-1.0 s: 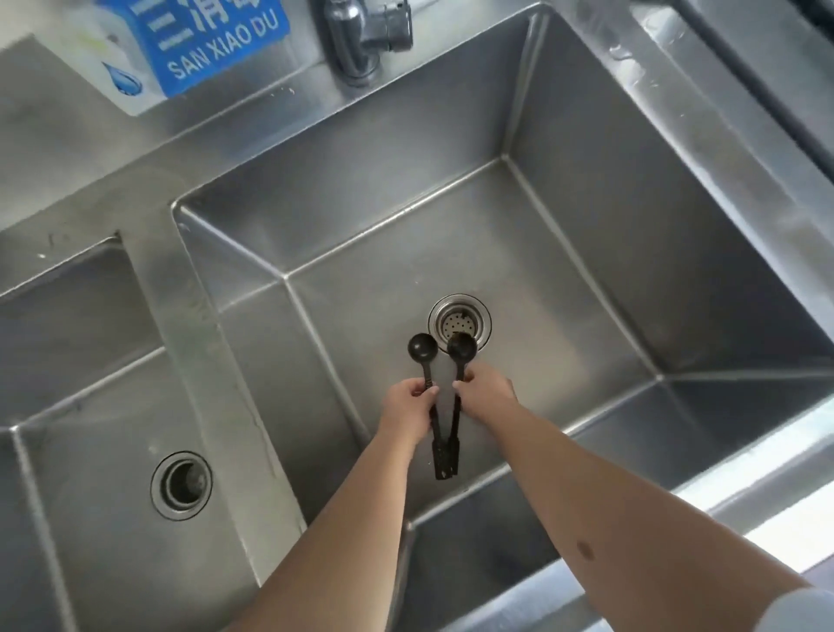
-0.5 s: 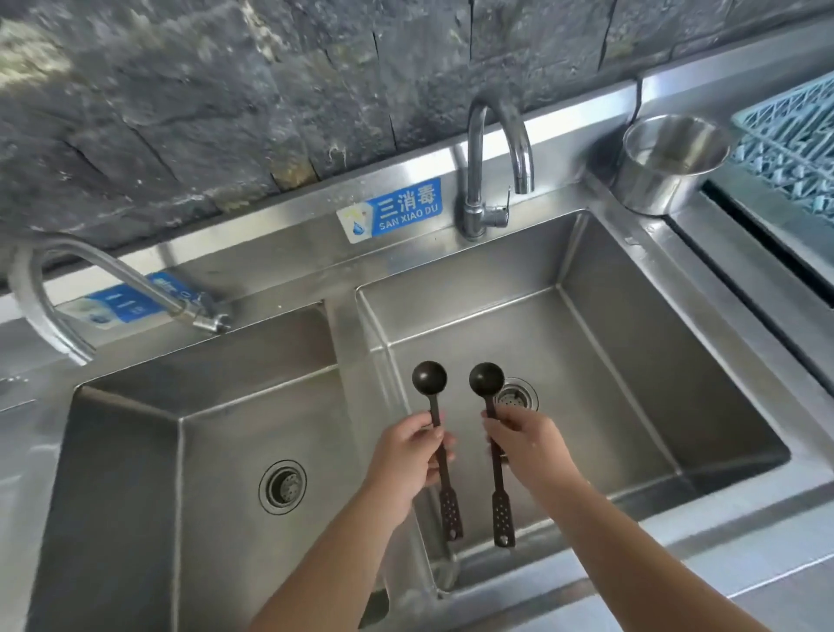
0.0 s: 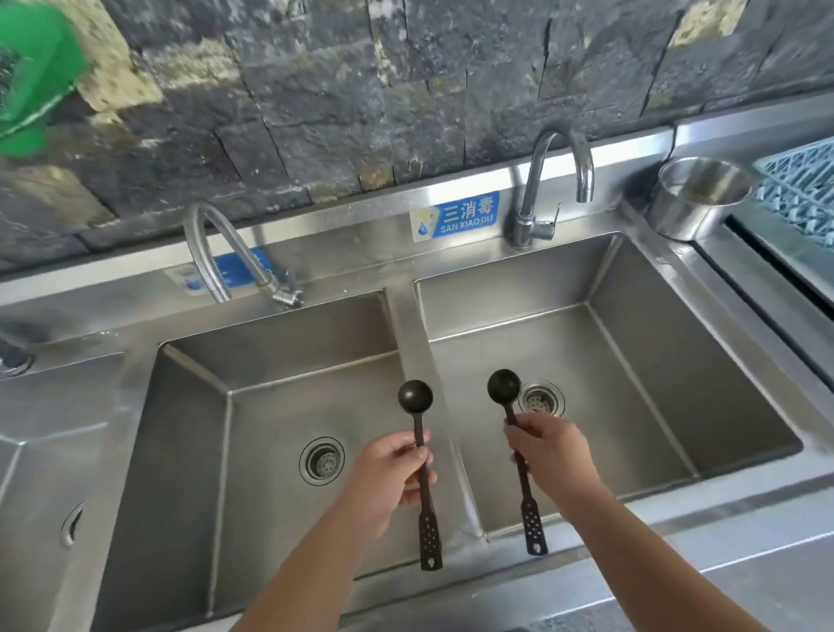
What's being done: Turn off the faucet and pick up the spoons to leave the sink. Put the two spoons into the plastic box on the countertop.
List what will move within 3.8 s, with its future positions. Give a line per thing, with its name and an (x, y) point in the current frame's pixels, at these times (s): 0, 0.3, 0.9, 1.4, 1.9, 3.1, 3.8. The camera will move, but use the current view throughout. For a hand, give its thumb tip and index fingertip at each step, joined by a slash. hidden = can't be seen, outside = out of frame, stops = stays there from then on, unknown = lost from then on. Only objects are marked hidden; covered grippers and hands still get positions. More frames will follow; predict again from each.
black long-handled measuring spoon: (422, 473) (420, 547) outside hidden hidden hidden hidden
black long-handled measuring spoon: (519, 460) (494, 567) outside hidden hidden hidden hidden
left hand: (425, 454)/(434, 441) (429, 525)/(441, 511) outside unknown
right hand: (508, 430)/(505, 440) (491, 520)/(483, 529) outside unknown

